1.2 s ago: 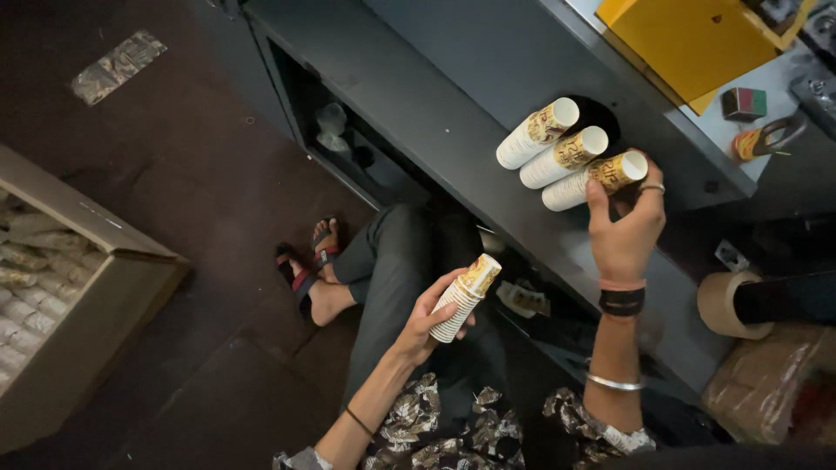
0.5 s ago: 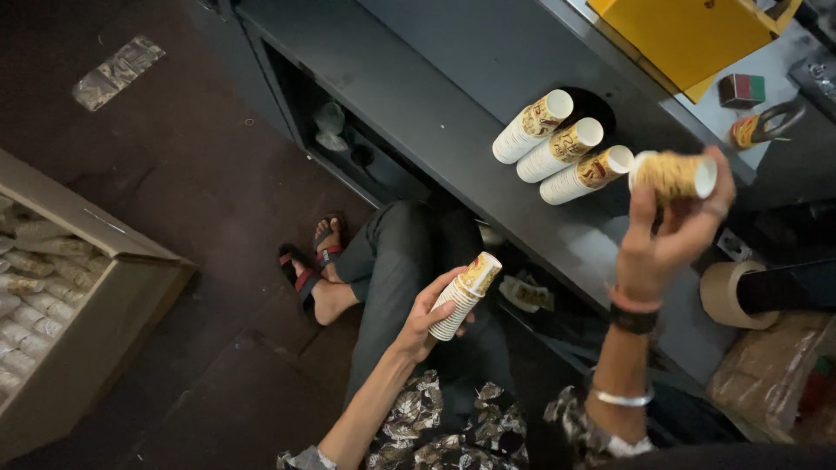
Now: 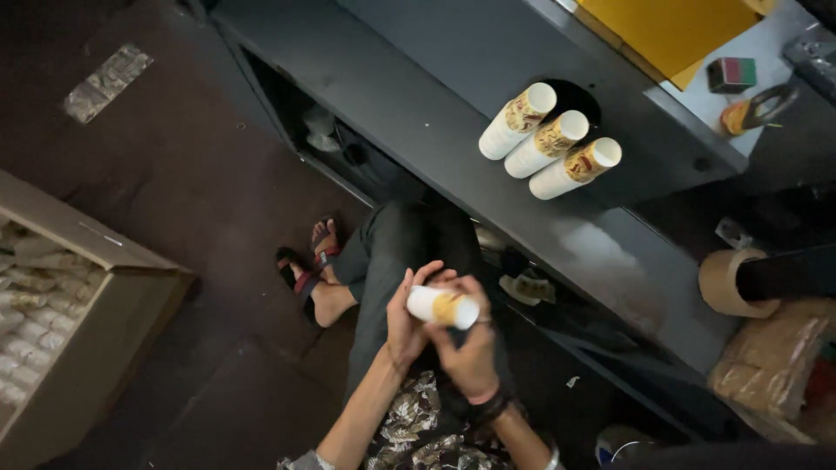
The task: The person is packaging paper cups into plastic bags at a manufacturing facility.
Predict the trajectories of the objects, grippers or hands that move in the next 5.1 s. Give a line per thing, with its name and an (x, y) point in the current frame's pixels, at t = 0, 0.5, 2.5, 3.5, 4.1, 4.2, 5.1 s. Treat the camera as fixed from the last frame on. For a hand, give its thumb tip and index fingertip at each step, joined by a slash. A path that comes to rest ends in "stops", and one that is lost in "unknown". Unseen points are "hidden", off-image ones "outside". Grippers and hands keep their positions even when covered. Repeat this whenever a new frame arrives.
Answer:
tall stack of paper cups: (434, 305) (580, 245) (592, 211) stops
short stack of yellow printed paper cups: (456, 309) (612, 247) hidden hidden hidden hidden hidden
clear plastic bag: hidden hidden (451, 288) (437, 376) (443, 370) (452, 358) (506, 381)
left hand: (405, 271)/(442, 265) (425, 277)/(455, 270) (465, 336)/(468, 307) (442, 339)/(436, 356) (445, 343)/(452, 339) (448, 351)/(451, 347) (499, 326)/(493, 337)
right hand: (433, 320)/(460, 281) (543, 259)/(581, 228) (447, 367)/(455, 328) (468, 329)/(465, 313) (463, 333)/(450, 316) (470, 324)/(456, 317) (557, 343)/(547, 343)

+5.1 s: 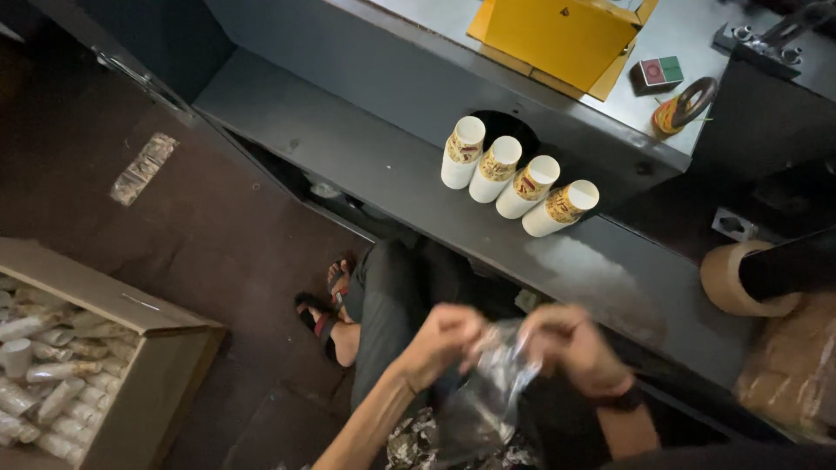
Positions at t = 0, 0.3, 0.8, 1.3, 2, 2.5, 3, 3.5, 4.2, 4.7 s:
tall stack of paper cups: (559, 210) (569, 218) (422, 398) (433, 400) hidden hidden hidden hidden hidden hidden
clear plastic bag: (486, 385) (575, 220) (420, 395) (413, 395) hidden hidden hidden hidden hidden hidden
clear plastic bag: hidden hidden hidden hidden hidden hidden (830, 395) (442, 370) (416, 430) (424, 407)
left hand: (472, 332)/(471, 344) (542, 215)/(555, 213) (450, 338)/(458, 340) (408, 387)/(413, 383) (215, 393)/(227, 379) (428, 339)/(453, 340) (416, 372)/(432, 369) (438, 374)/(444, 375) (442, 373)/(460, 364) (445, 393)/(445, 364)
right hand: (533, 342)/(525, 344) (595, 179)/(599, 171) (465, 360)/(459, 366) (451, 299)/(433, 310) (657, 338)/(650, 327) outside outside (476, 346)/(489, 320) (456, 362)/(445, 365) (463, 356)/(448, 359)

